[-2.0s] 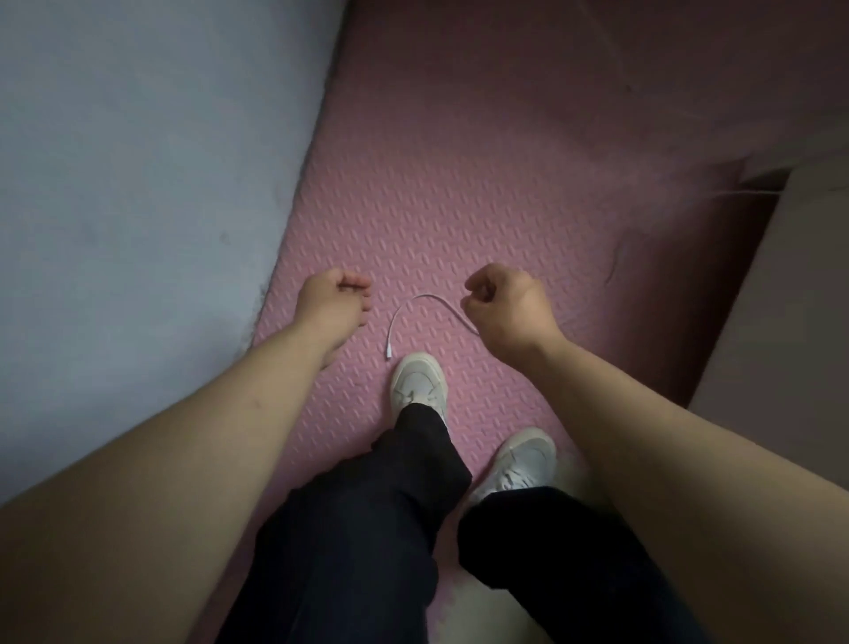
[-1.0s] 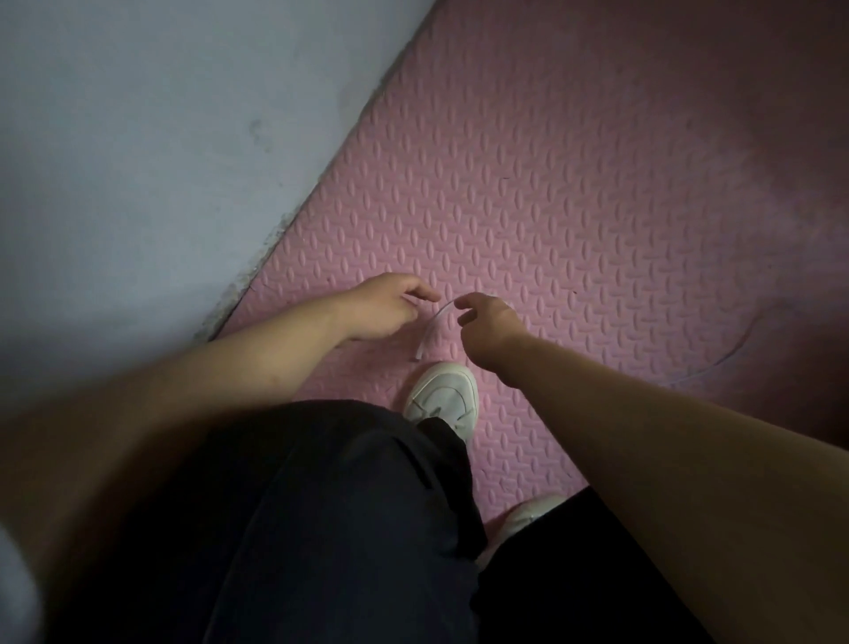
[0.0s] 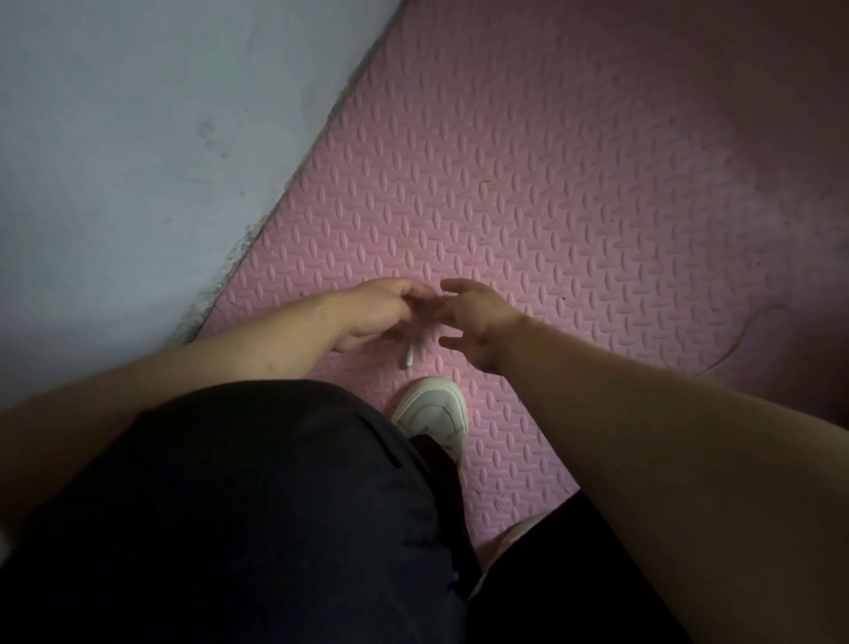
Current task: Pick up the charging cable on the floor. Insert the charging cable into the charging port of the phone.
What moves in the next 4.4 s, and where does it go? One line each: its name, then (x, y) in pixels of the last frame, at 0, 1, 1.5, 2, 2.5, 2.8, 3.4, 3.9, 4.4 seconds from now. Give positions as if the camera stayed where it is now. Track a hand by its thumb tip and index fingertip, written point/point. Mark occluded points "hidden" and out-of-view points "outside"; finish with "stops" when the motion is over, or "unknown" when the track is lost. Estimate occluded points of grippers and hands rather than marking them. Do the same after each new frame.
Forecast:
white charging cable: (422, 323) (483, 266) (655, 233) hidden hidden hidden hidden hidden hidden
left hand: (407, 323)/(440, 302) (431, 290)/(458, 281) (610, 318)/(631, 264) unknown
right hand: (439, 322)/(437, 289) (447, 287)/(444, 283) (644, 254)/(681, 260) unknown

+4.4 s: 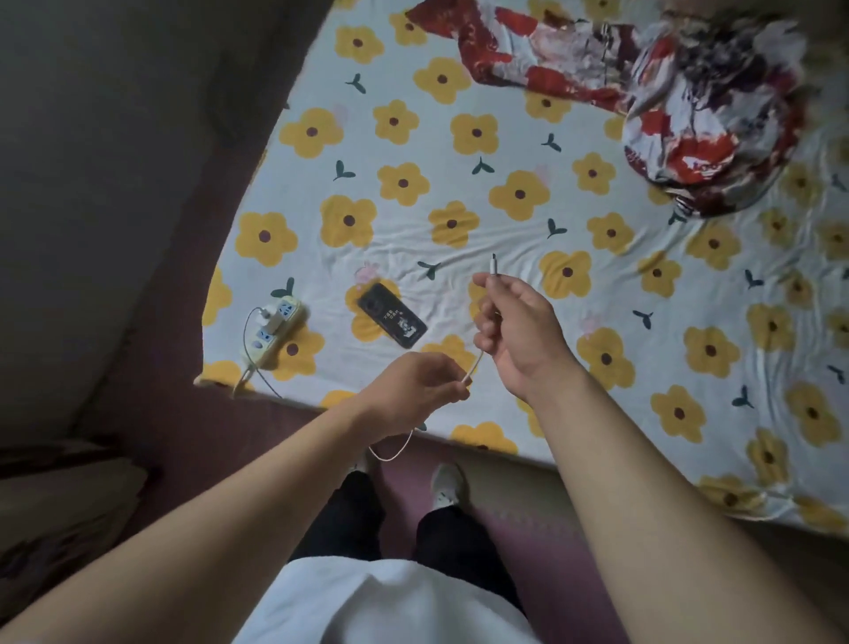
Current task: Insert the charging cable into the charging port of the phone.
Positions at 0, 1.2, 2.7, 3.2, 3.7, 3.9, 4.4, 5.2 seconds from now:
white charging cable: (472, 368) (462, 379) (440, 403) stops
left hand: (464, 388)/(463, 390) (411, 345)/(405, 339) (400, 332)/(400, 334) (400, 333)/(404, 334) (401, 334)/(402, 336) stops
right hand: (487, 283)/(474, 283) (454, 314)/(447, 319) (423, 340)/(425, 340) stops

